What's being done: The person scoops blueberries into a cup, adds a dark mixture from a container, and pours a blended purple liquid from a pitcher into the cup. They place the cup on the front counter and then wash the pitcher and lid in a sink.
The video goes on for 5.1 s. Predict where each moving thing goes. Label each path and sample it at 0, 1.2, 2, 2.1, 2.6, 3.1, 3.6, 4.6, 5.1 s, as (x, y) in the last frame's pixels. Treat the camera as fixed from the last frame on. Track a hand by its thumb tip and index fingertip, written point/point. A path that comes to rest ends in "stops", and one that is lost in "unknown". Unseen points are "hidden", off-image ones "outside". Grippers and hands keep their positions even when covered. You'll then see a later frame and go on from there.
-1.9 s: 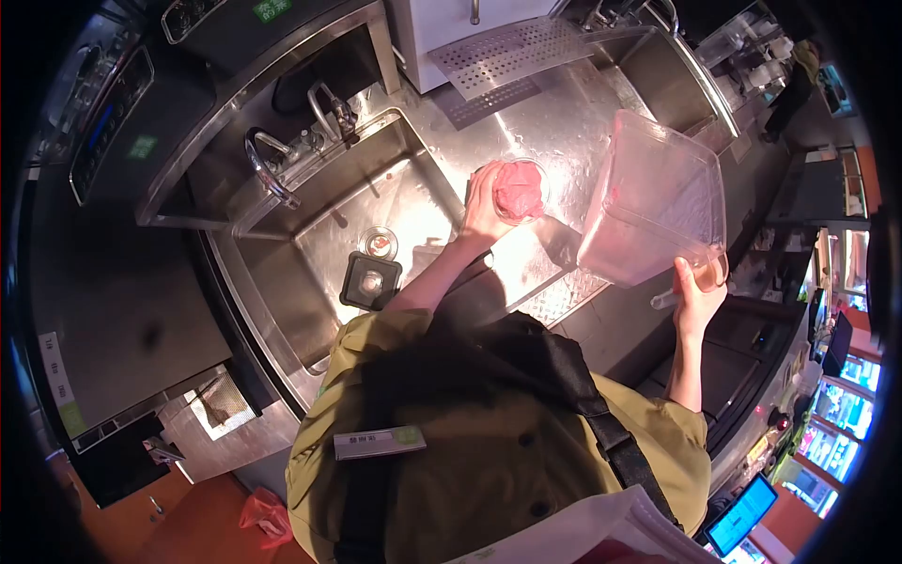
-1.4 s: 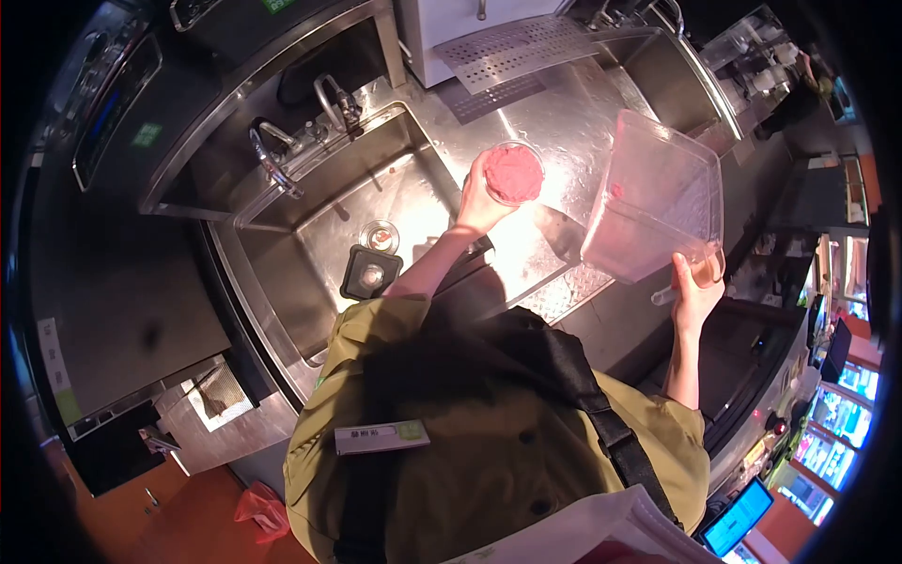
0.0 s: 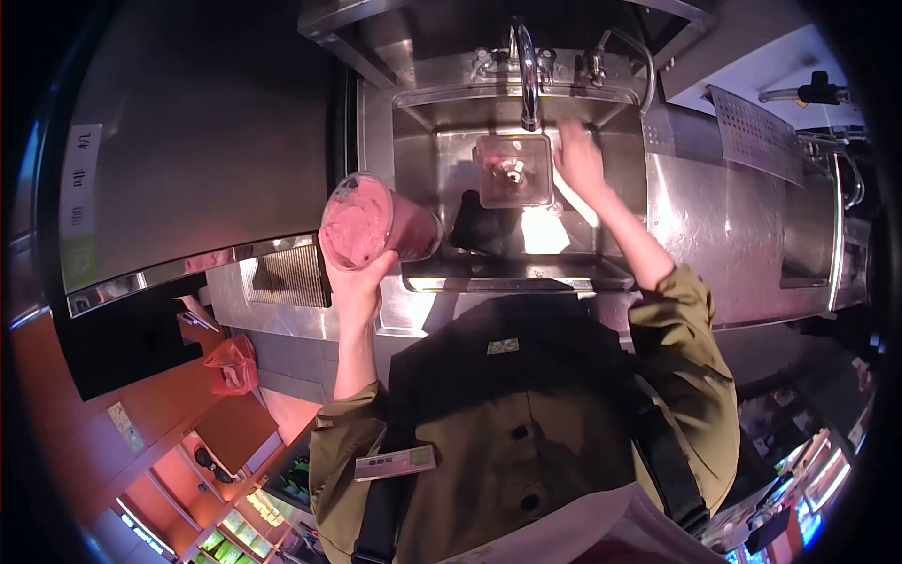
clear cup of pink smoothie: (372, 223) (541, 376) outside outside outside outside outside stops
left hand: (393, 256)/(343, 212) (531, 409)/(539, 344) outside outside outside outside outside outside outside
right hand: (558, 150)/(566, 129) (629, 350)/(645, 335) (531, 559)/(537, 563) outside outside outside outside outside outside

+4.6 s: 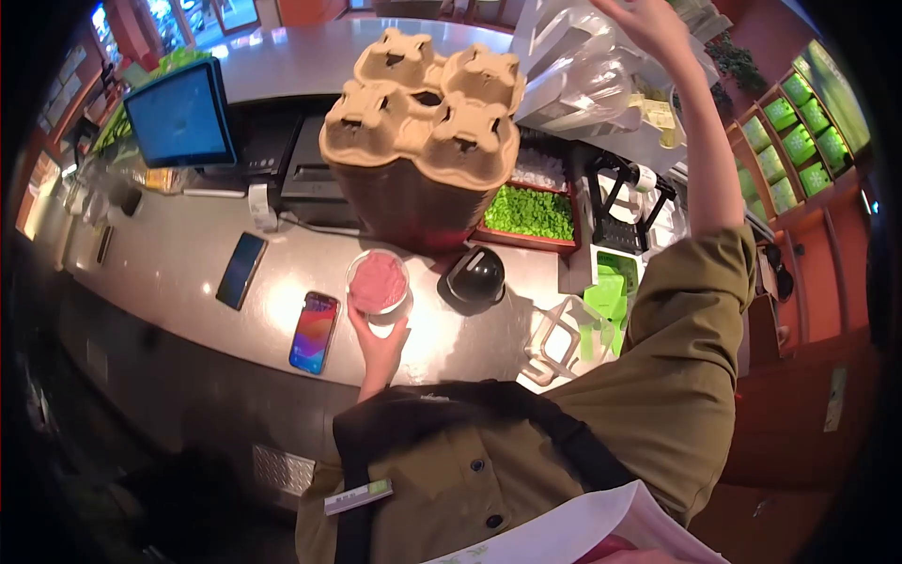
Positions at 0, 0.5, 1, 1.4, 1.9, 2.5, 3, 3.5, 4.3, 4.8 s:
clear cup of pink smoothie: (378, 286) (392, 289) (393, 281) (383, 284) (381, 290) (384, 294) (379, 295) (252, 248) (287, 32) (285, 38)
clear plastic cup lid: hidden (596, 72) (599, 152) (428, 261) (381, 294) (393, 299) (372, 289) (237, 241) (285, 26) (282, 26)
left hand: (405, 320)/(355, 292) (395, 321)/(369, 282) (417, 313)/(365, 288) (405, 325)/(371, 284) (336, 292)/(363, 271) (360, 302)/(341, 282) (396, 306)/(346, 290) (267, 249)/(203, 238) (310, 28)/(264, 29) unknown
right hand: (598, 6)/(622, 6) (588, 92)/(600, 41) (582, 199)/(598, 135) (437, 294)/(437, 235) (390, 321)/(368, 273) (412, 304)/(404, 256) (471, 309)/(469, 260) (526, 305)/(512, 253) outside unknown

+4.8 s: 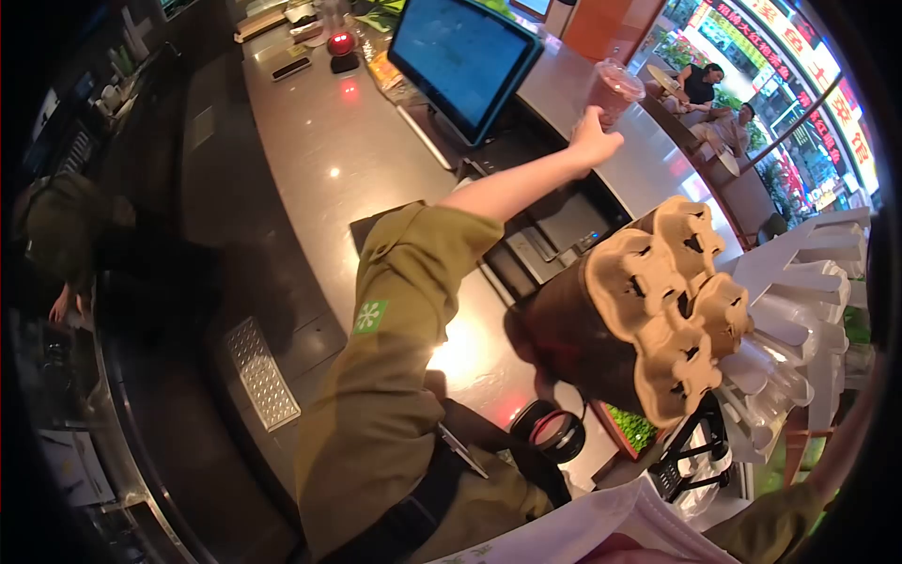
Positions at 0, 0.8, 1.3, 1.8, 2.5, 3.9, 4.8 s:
clear blender pitcher: hidden hidden (167, 544) (167, 544) (177, 540) (161, 551) (153, 520)

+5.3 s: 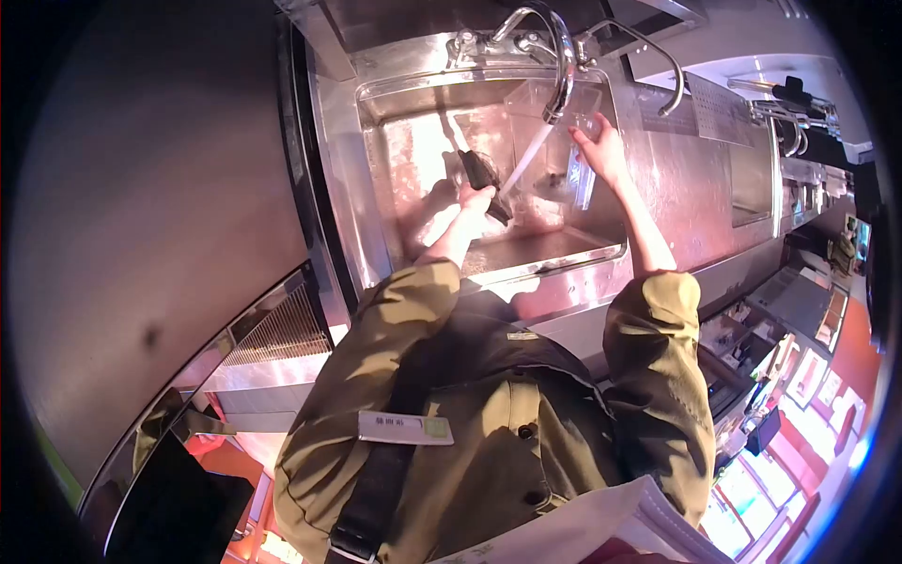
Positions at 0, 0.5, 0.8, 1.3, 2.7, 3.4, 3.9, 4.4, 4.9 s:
clear blender pitcher: (554, 141) (631, 188) (652, 197) (575, 183) (678, 272) (794, 334) (850, 199) hidden hidden
black square blender lid: (485, 183) (502, 191) (489, 196) (475, 168) (509, 93) (813, 294) hidden hidden hidden
left hand: (492, 186)/(483, 187) (511, 203)/(503, 198) (491, 195)/(487, 192) (485, 175)/(469, 177) (532, 109)/(526, 83) (803, 318)/(812, 317) (808, 237)/(816, 222) (768, 192)/(767, 183) (693, 168)/(689, 173)
right hand: (573, 131)/(598, 117) (658, 224)/(681, 213) (668, 245)/(693, 230) (621, 196)/(622, 179) (679, 207)/(671, 217) (805, 337)/(803, 323) (865, 213)/(862, 203) unknown

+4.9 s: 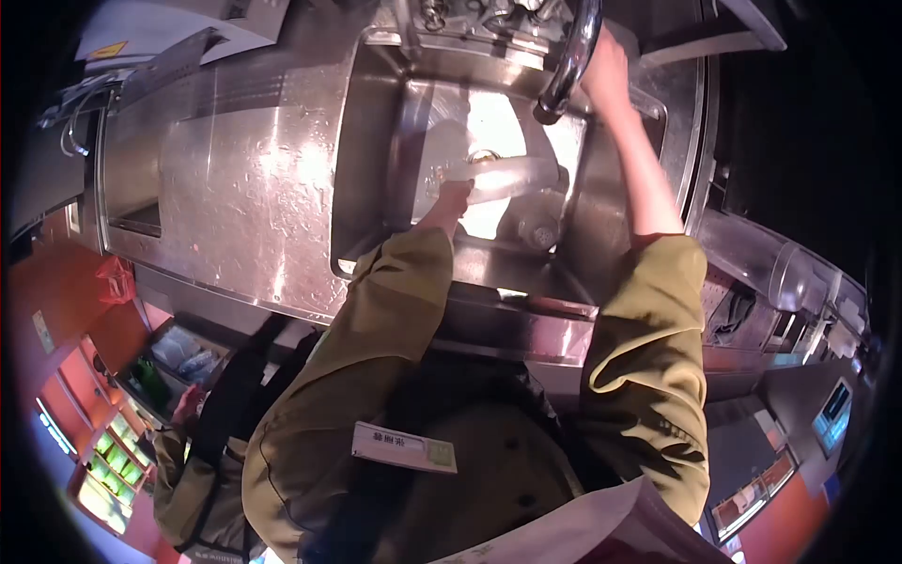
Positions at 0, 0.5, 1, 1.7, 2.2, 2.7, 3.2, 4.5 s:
clear plastic shaker cup: (510, 178) (498, 167) (507, 165) (529, 218) (478, 156) (517, 155) (521, 158) (515, 230)
left hand: (468, 175)/(461, 183) (494, 197)/(497, 190) (504, 199)/(512, 194) (469, 200)/(473, 196) (481, 198)/(479, 188) (495, 199)/(502, 194) (487, 195)/(493, 195) (531, 226)/(530, 218)
right hand: (569, 42)/(589, 14) (583, 39)/(587, 8) (587, 165)/(600, 135) (554, 257)/(584, 221) (558, 247)/(572, 210) (561, 273)/(572, 239) (548, 261)/(554, 229) (783, 325)/(799, 329)

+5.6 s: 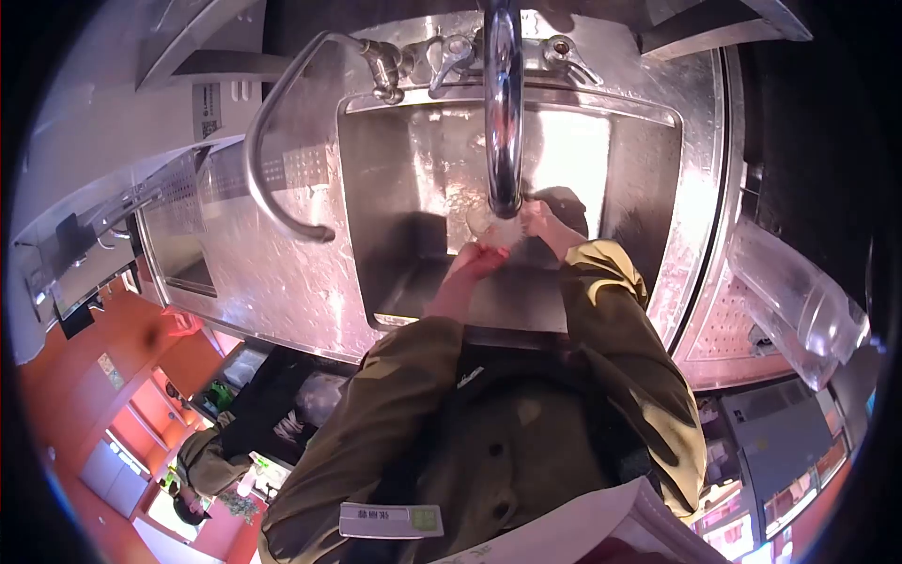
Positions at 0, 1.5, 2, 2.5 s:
clear plastic shaker cup: (493, 233) (502, 234) (516, 266) (802, 427)
small clear shaker cap: (527, 216) (565, 206) (641, 272) (781, 491)
left hand: (486, 241)/(501, 234) (514, 242)/(498, 209) (534, 272)/(537, 249) (823, 438)/(842, 432)
right hand: (516, 220)/(517, 211) (548, 189)/(581, 173) (597, 212)/(627, 171) (783, 477)/(800, 467)

